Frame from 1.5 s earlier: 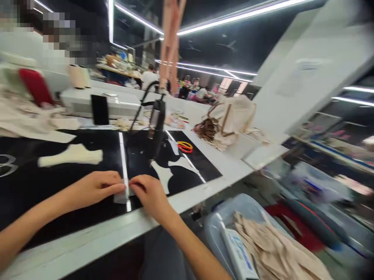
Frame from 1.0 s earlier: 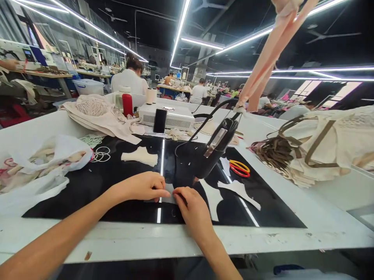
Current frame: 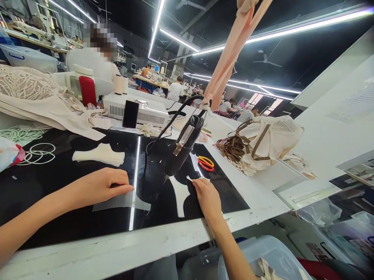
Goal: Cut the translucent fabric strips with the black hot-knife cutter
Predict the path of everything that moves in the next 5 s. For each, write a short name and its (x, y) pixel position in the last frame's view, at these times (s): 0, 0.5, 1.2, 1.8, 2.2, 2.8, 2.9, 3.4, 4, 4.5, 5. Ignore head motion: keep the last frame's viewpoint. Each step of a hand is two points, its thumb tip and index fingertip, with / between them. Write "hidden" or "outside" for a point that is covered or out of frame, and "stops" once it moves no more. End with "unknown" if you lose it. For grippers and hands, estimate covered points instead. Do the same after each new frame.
translucent fabric strip: (124, 200) (124, 201) (123, 201) (124, 202) (125, 202) (100, 210) (100, 210) (100, 210) (100, 210) hidden hidden
translucent fabric strip: (193, 180) (191, 180) (192, 179) (220, 189) (225, 190) (151, 213) (150, 212) (152, 206) (149, 210) (141, 211) (138, 214)
left hand: (133, 187)/(120, 197) (134, 189)/(121, 198) (134, 190)/(120, 200) (134, 191)/(120, 201) (136, 192)/(122, 203) (158, 205)/(151, 210) (156, 203)/(148, 208) (151, 192)/(140, 198) (148, 184)/(137, 193) (139, 205)/(132, 206) (139, 192)/(134, 202)
right hand: (190, 184)/(192, 182) (192, 182)/(194, 179) (194, 180)/(195, 177) (231, 179)/(226, 178) (232, 175)/(226, 173) (153, 200)/(152, 213) (154, 199)/(151, 213) (167, 214)/(166, 224) (159, 229)/(162, 244) (176, 204)/(160, 206) (148, 202)/(148, 212)

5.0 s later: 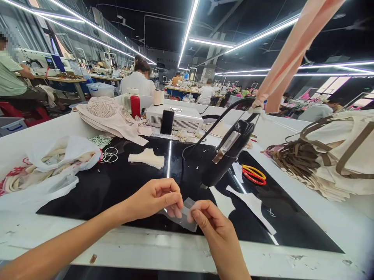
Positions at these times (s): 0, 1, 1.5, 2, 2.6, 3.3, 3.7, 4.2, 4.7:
black hot-knife cutter: (228, 152) (228, 152) (228, 152) (228, 152) (228, 152) (228, 152) (229, 148) (204, 149) (205, 150)
translucent fabric strip: (185, 215) (171, 199) (171, 200) (170, 201) (173, 196) (177, 206) (178, 209) stops
left hand: (185, 195)/(179, 203) (164, 196)/(161, 198) (164, 198)/(160, 201) (164, 196)/(159, 200) (175, 208)/(175, 203) (175, 212)/(172, 210) (174, 214)/(172, 213) (176, 214)/(173, 209) (176, 214)/(173, 210)
right hand: (192, 206)/(191, 216) (182, 202)/(177, 202) (180, 203)/(176, 204) (178, 203)/(175, 204) (179, 203)/(176, 206) (215, 200)/(216, 195) (216, 154)/(227, 138) (186, 158)/(201, 144) (188, 157)/(203, 145)

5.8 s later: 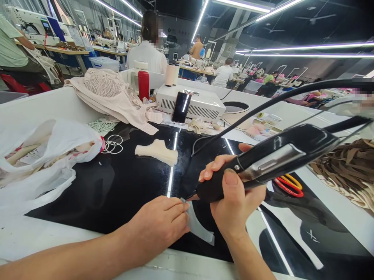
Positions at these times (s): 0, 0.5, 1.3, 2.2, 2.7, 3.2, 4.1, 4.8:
black hot-knife cutter: (264, 162) (256, 160) (341, 207) (333, 205) (340, 211) (270, 180) (225, 159) (222, 165)
translucent fabric strip: (193, 219) (193, 219) (190, 212) (184, 202) (184, 202) (182, 208) (173, 210) (171, 214)
left hand: (190, 224)/(184, 220) (191, 224)/(185, 220) (187, 215)/(188, 210) (202, 248)/(204, 231) (200, 248)/(204, 230) (168, 206)/(176, 194) (155, 211)/(154, 211) (149, 215)/(155, 212)
right hand: (224, 166)/(243, 148) (216, 162)/(234, 146) (292, 212)/(303, 178) (281, 209)/(299, 180) (283, 219)/(298, 188) (224, 194)/(245, 180) (181, 173)/(197, 154) (176, 180)/(195, 160)

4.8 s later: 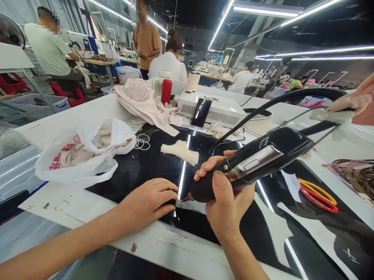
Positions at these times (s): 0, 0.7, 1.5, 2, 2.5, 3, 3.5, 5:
black hot-knife cutter: (250, 163) (243, 162) (244, 170) (255, 170) (266, 171) (278, 171) (275, 169) (285, 177)
translucent fabric strip: (195, 206) (192, 206) (190, 210) (193, 210) (195, 210) (198, 211) (198, 212) (199, 215)
left hand: (175, 205)/(179, 203) (171, 210)/(179, 208) (175, 211)/(181, 204) (175, 216)/(181, 206) (182, 205)/(183, 202) (182, 220)/(201, 200) (184, 228)/(201, 202) (183, 233)/(197, 204)
right hand: (212, 169)/(226, 155) (206, 169)/(219, 154) (205, 172)/(219, 161) unknown

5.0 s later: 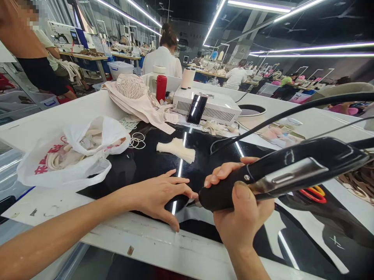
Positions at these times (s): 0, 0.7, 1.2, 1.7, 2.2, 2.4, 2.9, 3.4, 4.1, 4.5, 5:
black hot-knife cutter: (280, 174) (266, 183) (291, 179) (296, 174) (289, 175) (289, 176) (296, 187) (314, 206) (331, 187) (312, 188) (306, 183)
translucent fabric strip: (196, 213) (185, 213) (194, 199) (190, 199) (192, 204) (191, 205) (192, 207) (192, 204) (200, 202) stops
left hand: (181, 232)/(194, 202) (180, 232)/(200, 196) (176, 204)/(175, 203) (180, 186)/(183, 187) (194, 227)/(201, 201) (193, 235)/(201, 203) (193, 235)/(202, 203) (194, 236)/(202, 203) (194, 217)/(198, 222) (194, 218)/(197, 221) (188, 219)/(200, 216)
right hand: (232, 175)/(242, 162) (219, 187)/(229, 168) (247, 174)/(257, 162) (249, 171)/(262, 160) (239, 172)/(253, 162) (242, 174)/(255, 163) (245, 184)/(258, 171) (254, 200)/(265, 183) (265, 181)/(281, 169) (250, 183)/(266, 170) (255, 178)/(269, 166)

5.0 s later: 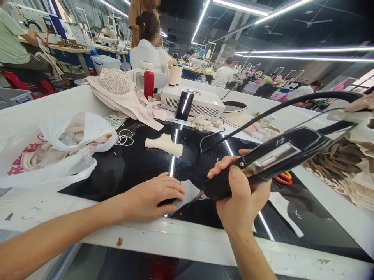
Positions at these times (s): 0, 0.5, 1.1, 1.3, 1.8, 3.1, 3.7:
black hot-knife cutter: (264, 163) (259, 167) (253, 173) (291, 170) (288, 172) (304, 148) (304, 148)
translucent fabric strip: (188, 192) (187, 192) (184, 193) (188, 196) (190, 195) (185, 194) (172, 165)
left hand: (176, 209)/(187, 205) (176, 213)/(187, 207) (175, 216)/(184, 210) (176, 217)/(183, 209) (176, 222)/(189, 209) (182, 190)/(182, 188) (169, 158)/(169, 152)
right hand: (229, 163)/(242, 153) (219, 169)/(232, 158) (215, 176)/(227, 161) (243, 169)/(257, 159) (244, 168)/(257, 160) unknown

